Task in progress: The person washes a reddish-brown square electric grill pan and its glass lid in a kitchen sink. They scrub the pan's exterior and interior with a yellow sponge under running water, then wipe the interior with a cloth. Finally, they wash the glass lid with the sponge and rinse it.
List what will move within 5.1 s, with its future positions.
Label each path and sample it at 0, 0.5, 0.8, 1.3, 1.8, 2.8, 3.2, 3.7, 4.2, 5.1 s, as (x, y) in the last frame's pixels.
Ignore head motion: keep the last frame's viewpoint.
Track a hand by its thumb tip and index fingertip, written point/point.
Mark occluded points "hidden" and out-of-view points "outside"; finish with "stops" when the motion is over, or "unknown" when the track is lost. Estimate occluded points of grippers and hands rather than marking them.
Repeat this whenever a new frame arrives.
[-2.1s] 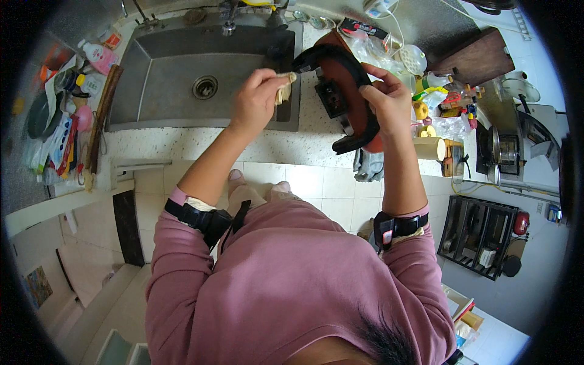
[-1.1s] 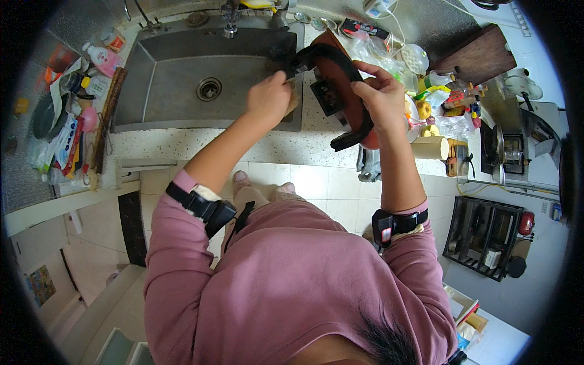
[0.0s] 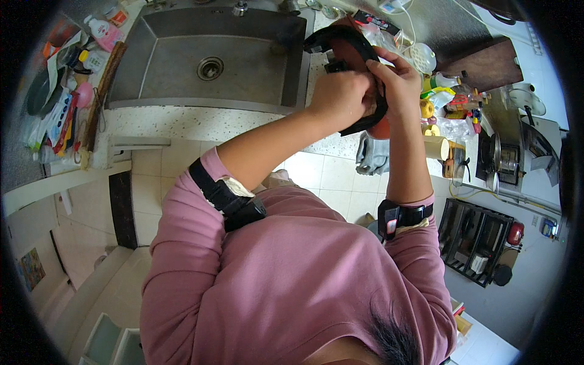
reddish-brown square electric grill pan: (358, 69) (358, 79) (354, 79) (359, 76) (359, 78) (316, 103) (317, 98) (315, 97) (324, 98) (328, 96)
pale yellow wiping cloth: (377, 89) (340, 112) (353, 106) (330, 120) (311, 125) (168, 130) (90, 128) (81, 118) (81, 118) hidden
left hand: (371, 100)/(368, 91) (330, 122)/(337, 116) (344, 119)/(350, 112) (335, 123)/(338, 117) (315, 125)/(320, 120) (166, 137)/(166, 124) (92, 131)/(91, 132) (189, 122)/(194, 123) (248, 131)/(256, 130) (208, 96)/(214, 91)
right hand: (368, 63)/(372, 50) (369, 65)/(373, 54) (367, 64)/(371, 52) (377, 61)/(382, 51) (374, 67)/(380, 55) (263, 150)/(264, 127) (267, 147)/(269, 123) (262, 149)/(263, 126) (275, 150)/(272, 125) (406, 96)/(398, 94)

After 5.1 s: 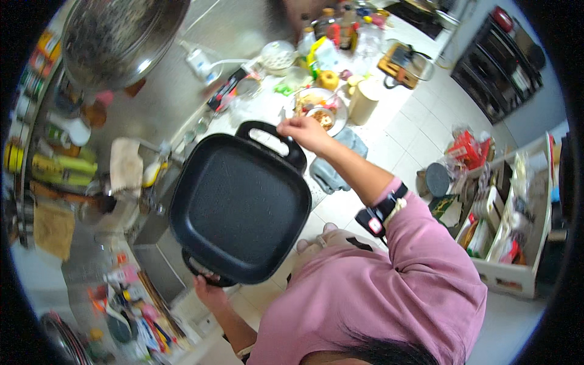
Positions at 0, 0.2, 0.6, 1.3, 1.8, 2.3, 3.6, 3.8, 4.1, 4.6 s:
reddish-brown square electric grill pan: (241, 208) (261, 198) (402, 134) (471, 97) (449, 51) (412, 39) stops
square glass lid with black handle: (407, 66) (407, 66) (407, 66) (407, 66) (407, 66) (407, 66) (406, 62) (411, 58) (406, 37) (416, 27)
left hand: (197, 276)/(198, 270) (183, 249)/(187, 240) (324, 125)/(325, 117) (443, 65)/(441, 64) (421, 25)/(420, 27) (384, 20)/(380, 21) (414, 64)/(404, 57) (419, 60)/(408, 51) (424, 47)/(411, 39) (430, 32)/(428, 34)
right hand: (277, 130)/(278, 131) (347, 149)/(340, 148) (467, 155)/(465, 149) (507, 125)/(504, 123) (483, 70)/(481, 71) (445, 46)/(444, 47) stops

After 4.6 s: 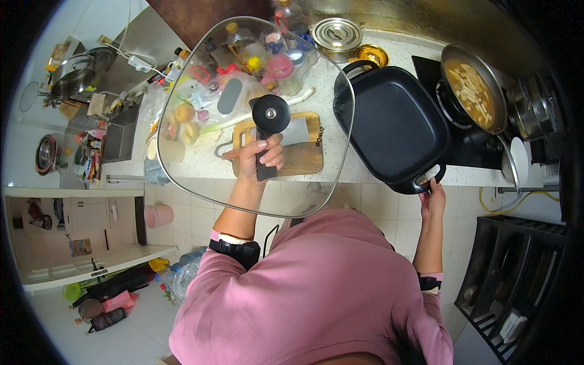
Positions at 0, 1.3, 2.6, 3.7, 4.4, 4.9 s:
reddish-brown square electric grill pan: (394, 124) (381, 103) stops
square glass lid with black handle: (256, 117) (128, 220) (110, 164) (115, 141) (116, 141) (121, 140)
metal faucet lever handle: hidden hidden (100, 115) (122, 107) stops
left hand: (263, 144)/(267, 143) (135, 234)/(136, 225) (96, 184)/(101, 175) (107, 156)/(112, 149) stops
right hand: (434, 178)/(430, 179) (105, 182)/(109, 166) (114, 165)/(115, 157) (136, 108)/(140, 103) (133, 108)/(132, 100) (121, 141)/(126, 134)

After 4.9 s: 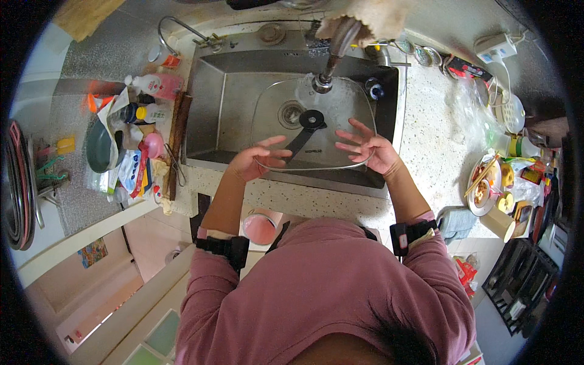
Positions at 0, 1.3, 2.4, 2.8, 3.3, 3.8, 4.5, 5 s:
square glass lid with black handle: (313, 123) (338, 124) (285, 125) (286, 116) (303, 119) (314, 117) (317, 112) (305, 117)
yellow scrubbing sponge: hidden (413, 33) (333, 81) (343, 99) (307, 75) (298, 87) (317, 99) (333, 120)
left hand: (267, 149)/(279, 138) (374, 38)/(369, 32) (325, 92)/(324, 68) (338, 109)/(343, 88) (322, 95)/(317, 76) (307, 98)/(305, 80) (315, 106)/(316, 89) (329, 130)/(337, 114)
right hand: (367, 147)/(349, 120) (353, 161)/(347, 130) (326, 158)/(317, 128) (323, 152)/(320, 124) (334, 158)/(335, 124) (343, 157)/(349, 122) (339, 155)/(347, 118) (333, 156)/(336, 127)

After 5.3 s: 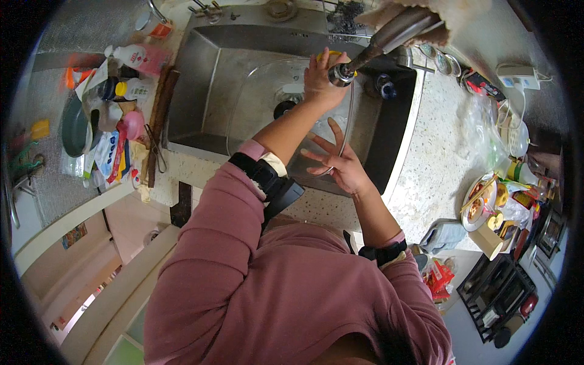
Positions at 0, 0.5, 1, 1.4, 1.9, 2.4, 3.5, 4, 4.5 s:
square glass lid with black handle: (289, 114) (303, 114) (317, 107) (318, 108) (332, 100) (333, 99) (313, 111) (319, 110) (307, 108)
yellow scrubbing sponge: (327, 58) (341, 59) (259, 98) (276, 65) (301, 119) (308, 88) (307, 67) (318, 76) (351, 100)
left hand: (347, 78)/(337, 53) (334, 70)/(334, 48) (266, 97)/(262, 97) (278, 64)/(272, 65) (296, 124)/(303, 105) (305, 97)/(310, 74) (309, 75)/(308, 55) (320, 87)/(324, 67) (349, 109)/(354, 86)
right hand: (326, 160)/(331, 123) (335, 163)/(344, 121) (351, 158)/(358, 119) (388, 122)/(364, 98) (368, 150)/(369, 111) (359, 155)/(369, 119) (343, 166)/(345, 128) (345, 161)/(350, 127) (338, 162)/(341, 127)

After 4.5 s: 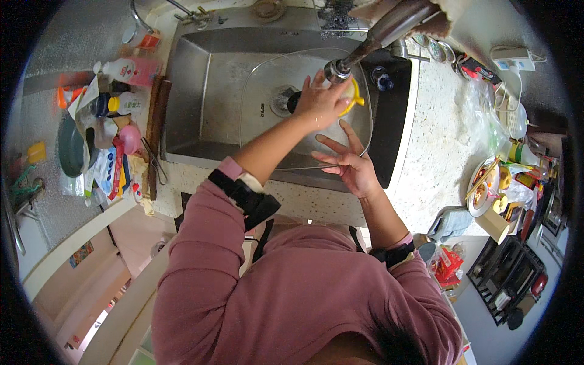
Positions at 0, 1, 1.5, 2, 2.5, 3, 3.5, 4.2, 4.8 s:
square glass lid with black handle: (305, 108) (307, 117) (315, 92) (310, 92) (302, 94) (255, 88) (252, 89) (284, 98) (297, 106)
yellow scrubbing sponge: (348, 95) (330, 50) (269, 125) (296, 124) (247, 99) (206, 113) (216, 133) (263, 141) (319, 78)
left hand: (346, 105)/(350, 81) (331, 70)/(330, 50) (272, 120)/(259, 121) (299, 127)/(289, 110) (257, 100)/(251, 94) (220, 113)/(209, 107) (217, 135)/(209, 121) (259, 157)/(267, 125) (318, 78)/(321, 70)
right hand: (340, 160)/(340, 123) (340, 166)/(342, 126) (334, 152)/(345, 112) (331, 149)/(342, 111) (343, 143)/(345, 110) (320, 90)/(314, 94) (307, 50)/(284, 65) (325, 110)/(315, 76) (313, 134)/(315, 92)

